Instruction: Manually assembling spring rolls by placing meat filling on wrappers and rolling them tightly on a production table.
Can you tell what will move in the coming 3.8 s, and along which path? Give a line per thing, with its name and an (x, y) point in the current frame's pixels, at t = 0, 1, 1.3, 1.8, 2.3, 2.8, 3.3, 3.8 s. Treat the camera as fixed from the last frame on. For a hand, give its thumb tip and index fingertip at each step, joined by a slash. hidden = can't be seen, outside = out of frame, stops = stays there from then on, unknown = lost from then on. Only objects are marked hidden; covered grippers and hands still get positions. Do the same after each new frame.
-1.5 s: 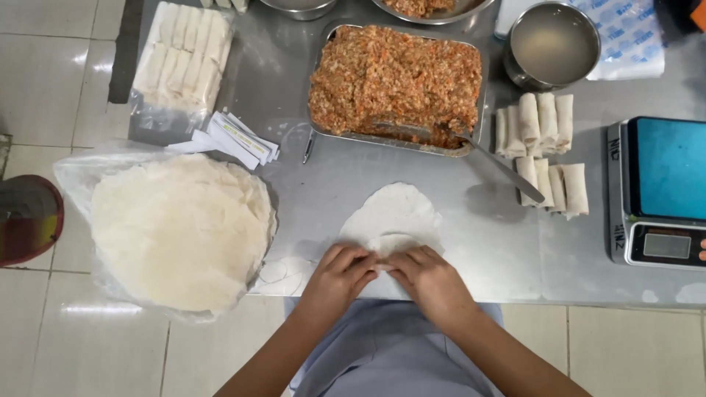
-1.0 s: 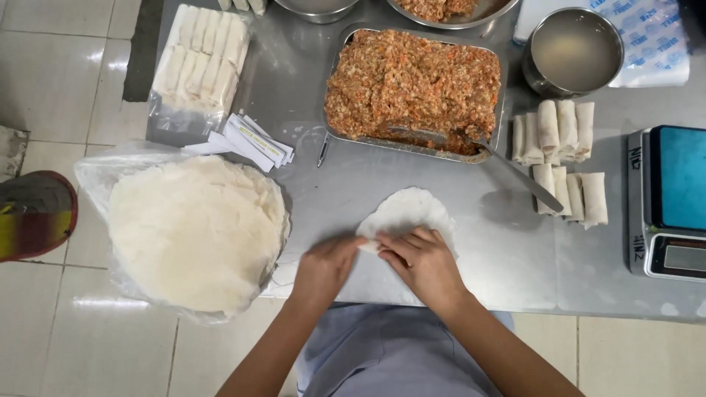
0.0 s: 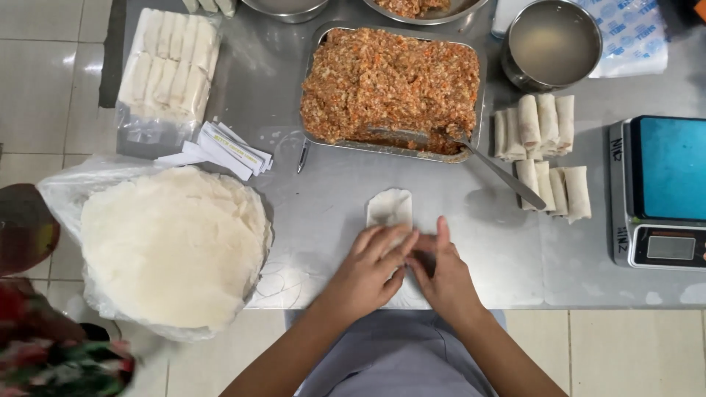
white spring roll wrapper with filling: (390, 221) (395, 260) (396, 257) (396, 239) (393, 238) (397, 245) hidden hidden
left hand: (403, 267)/(411, 230) (401, 289)/(411, 280) (399, 287)/(398, 276) (388, 265)/(388, 252) (379, 242)/(379, 232) (383, 251)/(392, 236) (374, 297)/(381, 288) (216, 271)/(219, 269)
right hand: (410, 262)/(440, 219) (406, 292)/(378, 227) (402, 295)/(401, 281) (396, 273)/(396, 261) (408, 244)/(406, 235) (407, 258)/(399, 236) (588, 241)/(587, 224) unknown

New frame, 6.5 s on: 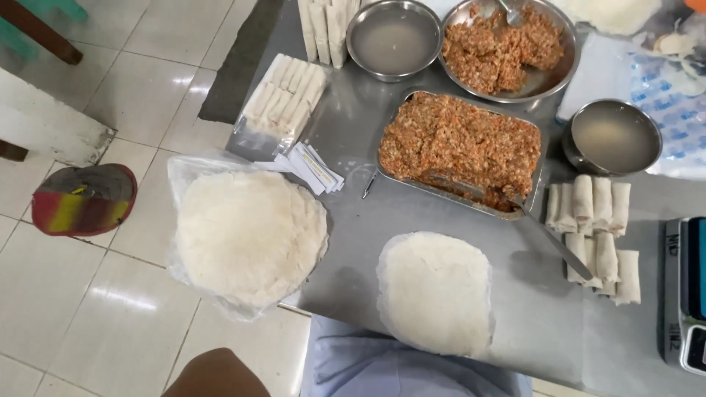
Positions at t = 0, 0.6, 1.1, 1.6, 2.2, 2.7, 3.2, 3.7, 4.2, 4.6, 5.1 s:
thin torn spring roll wrapper: (436, 292) (436, 292) (431, 275) (419, 293) (423, 296) (420, 296) (416, 293) (416, 295) (417, 291) (421, 294) (433, 294)

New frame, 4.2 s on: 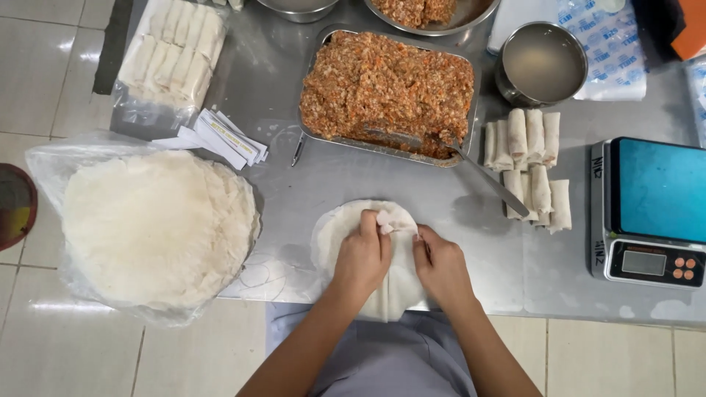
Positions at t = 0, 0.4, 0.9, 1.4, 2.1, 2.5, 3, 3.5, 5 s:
thin torn spring roll wrapper: (372, 256) (375, 258) (388, 256) (384, 262) (391, 254) (390, 256) (390, 259) (389, 259) (400, 243)
left hand: (384, 231)/(381, 222) (400, 228)/(397, 223) (419, 244)/(397, 221) (397, 240)/(395, 228) (419, 242)/(415, 239) (431, 243)/(410, 227) (403, 234)/(387, 237) (414, 233)/(393, 223) (398, 236)/(385, 242)
right hand: (417, 239)/(408, 230) (422, 234)/(415, 250) (428, 227)/(415, 235) (423, 243)/(416, 229) (434, 241)/(432, 233) (440, 242)/(434, 240) (447, 249)/(439, 252) (421, 237)/(409, 240) (416, 230)/(409, 238)

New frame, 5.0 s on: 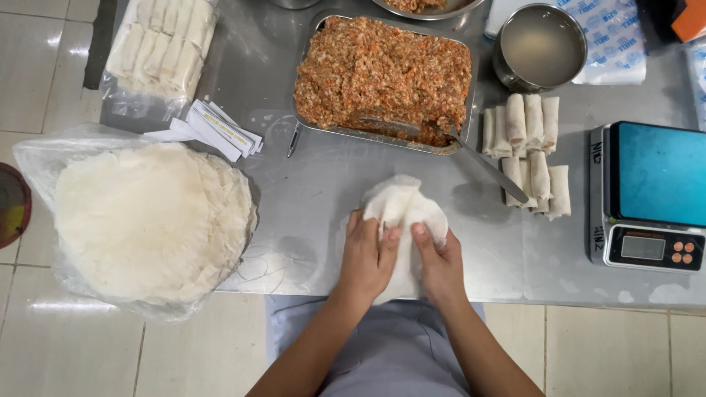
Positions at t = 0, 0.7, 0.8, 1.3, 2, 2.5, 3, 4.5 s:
thin torn spring roll wrapper: (399, 234) (471, 261) (466, 263) (393, 234) (393, 254) (355, 227) (388, 242) (413, 232)
thin round spring roll wrapper: hidden hidden hidden hidden hidden hidden (352, 277) (329, 251)
left hand: (397, 226)/(384, 232) (427, 220)/(408, 242) (427, 220)/(406, 248) (400, 193)/(394, 187) (349, 272)/(340, 285) (401, 251)/(410, 241) (351, 249)/(355, 236) (295, 223)/(297, 224)
right hand: (415, 219)/(408, 228) (525, 244)/(520, 250) (518, 235)/(500, 248) (438, 311)/(427, 304) (412, 202)/(411, 203) (416, 267)/(415, 226) (410, 252)/(407, 236) (437, 204)/(433, 204)

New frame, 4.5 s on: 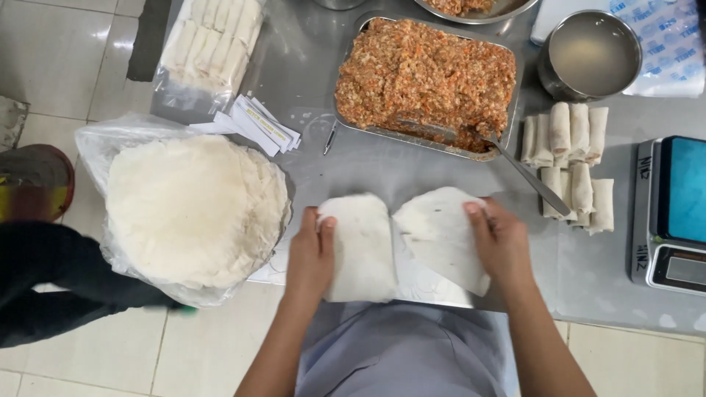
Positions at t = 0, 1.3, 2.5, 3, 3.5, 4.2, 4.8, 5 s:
thin torn spring roll wrapper: (443, 235) (372, 192) (418, 245) (395, 215) (382, 217) stops
thin round spring roll wrapper: (357, 248) (189, 211) stops
metal fork: (520, 171) (520, 171) (520, 171) (520, 171) (504, 155) (462, 127) (447, 212) (411, 242)
portion of orange meat filling: hidden hidden hidden hidden hidden hidden (402, 206) (372, 243)
left hand: (328, 218)/(328, 220) (402, 249)/(399, 237) (380, 245)/(388, 228) (387, 276)/(387, 266) (426, 256)/(425, 246) (406, 268)/(412, 267) (399, 264)/(401, 269) (406, 266)/(404, 268)
right hand: (470, 208)/(465, 208) (430, 255)/(432, 237) (467, 243)/(474, 222) (475, 255)/(453, 224) (526, 181)/(521, 160) (502, 148)/(477, 135) (491, 233)/(456, 214) (447, 262)/(419, 241)

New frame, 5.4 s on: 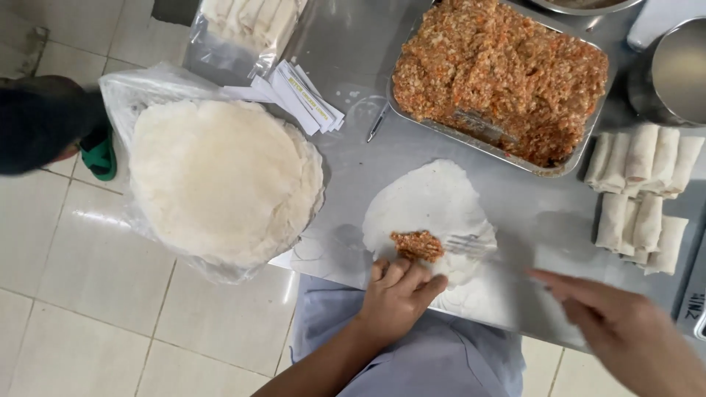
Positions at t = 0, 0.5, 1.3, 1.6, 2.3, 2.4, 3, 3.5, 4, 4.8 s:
thin torn spring roll wrapper: (428, 221) (445, 205) (444, 229) (459, 227) (462, 217) (455, 217) (449, 213) (445, 211) (438, 259) (437, 249)
metal fork: (513, 265) (559, 153) stops
left hand: (436, 271)/(439, 281) (452, 210)/(457, 206) (384, 246)/(382, 242) (412, 250)/(422, 247) (426, 241)/(460, 212) (423, 239)/(453, 192) (447, 256)/(464, 246) (429, 243)/(455, 239) (430, 296)/(446, 293) (422, 262)/(422, 258)
right hand: (569, 303)/(533, 268) (455, 226)/(444, 213) (398, 250)/(394, 248) (408, 247)/(423, 204) (461, 255)/(456, 246) (460, 257)/(448, 248) (509, 249)/(528, 221) (678, 100)/(684, 97) (447, 295)/(426, 223) (430, 276)/(433, 262)

